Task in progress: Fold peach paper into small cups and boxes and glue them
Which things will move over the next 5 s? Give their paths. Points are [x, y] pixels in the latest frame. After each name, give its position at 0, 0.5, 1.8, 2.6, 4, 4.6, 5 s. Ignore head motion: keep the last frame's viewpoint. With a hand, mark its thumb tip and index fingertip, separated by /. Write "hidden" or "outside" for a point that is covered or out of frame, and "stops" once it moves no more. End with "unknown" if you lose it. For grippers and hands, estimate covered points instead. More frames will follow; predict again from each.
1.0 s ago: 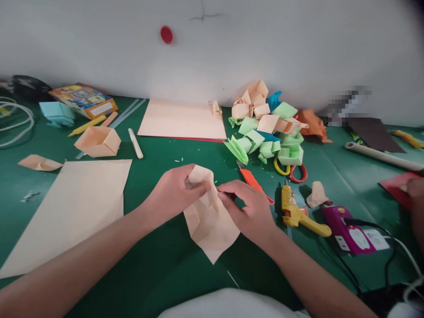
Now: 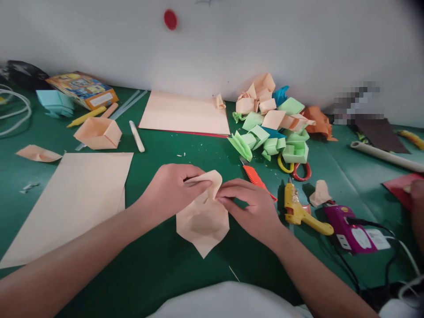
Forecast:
creased peach origami paper: [204, 216] [204, 207] [196, 217] [206, 209] [209, 226] [212, 232] [216, 233]
left hand: [206, 181]/[199, 192] [201, 183]/[190, 190] [204, 188]/[194, 198] [205, 180]/[183, 188] [202, 195]/[193, 201] [209, 199]/[202, 210] [209, 205]/[212, 208]
right hand: [223, 198]/[215, 201] [221, 191]/[218, 191] [213, 203]/[209, 203] [223, 192]/[215, 194] [220, 199]/[226, 206] [219, 204]/[224, 209] [217, 203]/[225, 209]

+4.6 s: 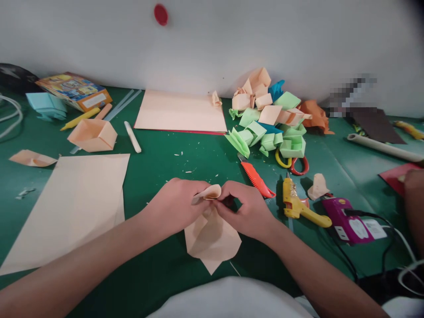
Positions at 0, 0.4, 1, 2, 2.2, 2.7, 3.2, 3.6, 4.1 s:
creased peach origami paper: [211, 230] [216, 231] [220, 231] [219, 227] [219, 227] [215, 220] [216, 223] [212, 226] [215, 224]
left hand: [207, 197]/[201, 209] [207, 203]/[211, 206] [207, 208]/[215, 203] [213, 196]/[212, 193] [209, 200]/[209, 203] [205, 193]/[211, 188] [211, 196]/[213, 202] [209, 193]/[213, 203] [208, 193]/[207, 198]
right hand: [218, 202]/[222, 207] [216, 201]/[224, 207] [217, 203]/[225, 198] [220, 201]/[221, 206] [220, 201]/[223, 206] [222, 201]/[226, 202] [218, 203]/[212, 188] [216, 206]/[214, 198] [219, 200]/[216, 198]

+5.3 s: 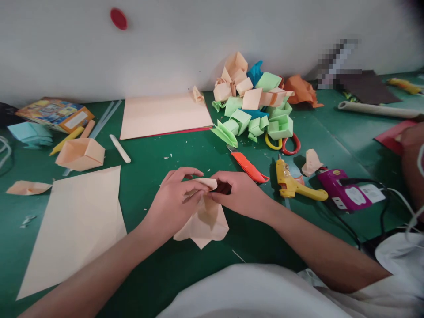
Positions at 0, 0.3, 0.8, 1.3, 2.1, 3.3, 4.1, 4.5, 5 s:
creased peach origami paper: [207, 215] [207, 210] [208, 212] [209, 212] [207, 206] [207, 214] stops
left hand: [201, 188]/[208, 191] [200, 188]/[205, 187] [201, 191]/[202, 196] [199, 189]/[198, 193] [200, 191]/[202, 193] [198, 188]/[206, 189] [199, 191]/[194, 181] [202, 191]/[203, 181] [205, 191]/[204, 192]
right hand: [210, 195]/[207, 191] [212, 191]/[223, 195] [211, 191]/[211, 194] [209, 189]/[212, 175] [211, 190]/[205, 193] [211, 189]/[205, 188] [213, 191]/[220, 195] [212, 193]/[219, 196] [210, 191]/[224, 197]

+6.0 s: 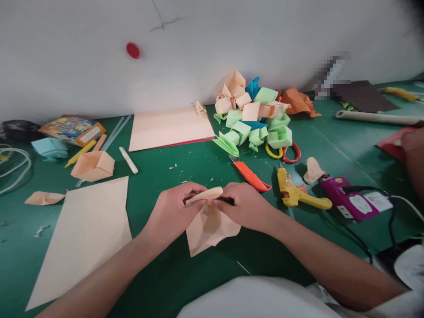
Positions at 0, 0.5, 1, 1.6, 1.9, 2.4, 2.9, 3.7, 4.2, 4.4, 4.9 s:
creased peach origami paper: [210, 221] [213, 204] [217, 213] [215, 213] [213, 213] [213, 211] [213, 211] [210, 211] [213, 215] [212, 215] [214, 219]
left hand: [205, 198]/[206, 196] [199, 196]/[194, 201] [207, 202]/[210, 205] [203, 200]/[208, 200] [208, 200]/[204, 200] [207, 197]/[204, 197] [206, 199]/[208, 203] [204, 196]/[198, 189] [204, 199]/[199, 198] [200, 199]/[198, 194] [200, 200]/[198, 202]
right hand: [214, 203]/[223, 211] [220, 191]/[227, 201] [220, 195]/[232, 203] [220, 198]/[230, 205] [216, 199]/[228, 206] [218, 198]/[227, 205] [217, 197]/[226, 205] [213, 198]/[214, 204] [210, 200]/[212, 200] [211, 195]/[216, 193] [210, 196]/[207, 200]

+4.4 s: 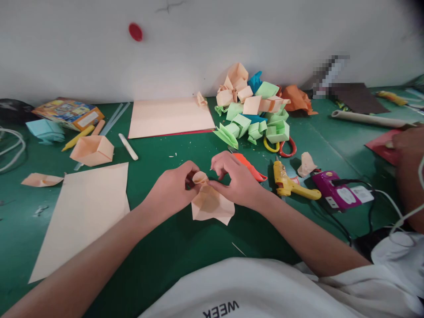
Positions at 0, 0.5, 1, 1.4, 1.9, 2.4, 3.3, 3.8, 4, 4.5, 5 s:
left hand: [199, 185]/[197, 180] [199, 186]/[197, 188] [204, 184]/[196, 192] [204, 185]/[198, 190] [201, 185]/[192, 191] [204, 187]/[194, 190] [202, 186]/[193, 188] [204, 184]/[197, 187] [203, 183]/[196, 181] [205, 183]/[196, 180] [206, 183]/[200, 183]
right hand: [210, 181]/[215, 179] [209, 182]/[205, 186] [216, 182]/[211, 185] [216, 178]/[212, 184] [210, 182]/[203, 184] [210, 180]/[208, 184] [215, 181]/[214, 178] [212, 181]/[209, 179] [213, 181]/[209, 178] [211, 185]/[203, 181] [211, 181]/[212, 184]

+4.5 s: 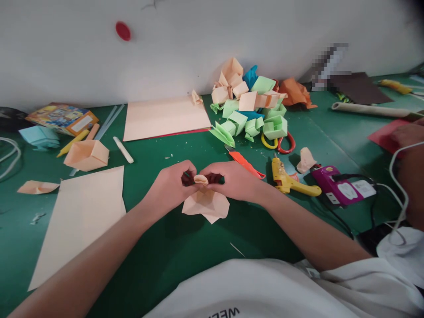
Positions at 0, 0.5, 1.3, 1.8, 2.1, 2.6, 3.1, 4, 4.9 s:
left hand: [201, 184]/[192, 181] [202, 184]/[197, 185] [201, 187]/[195, 189] [198, 187]/[197, 189] [197, 186]/[191, 192] [197, 187]/[189, 193] [204, 184]/[191, 191] [199, 183]/[184, 194] [203, 190]/[201, 189]
right hand: [208, 187]/[199, 182] [207, 182]/[209, 185] [206, 184]/[214, 188] [216, 184]/[213, 190] [214, 184]/[212, 190] [214, 183]/[214, 191] [212, 183]/[215, 191] [208, 184]/[206, 186] [215, 186]/[205, 192]

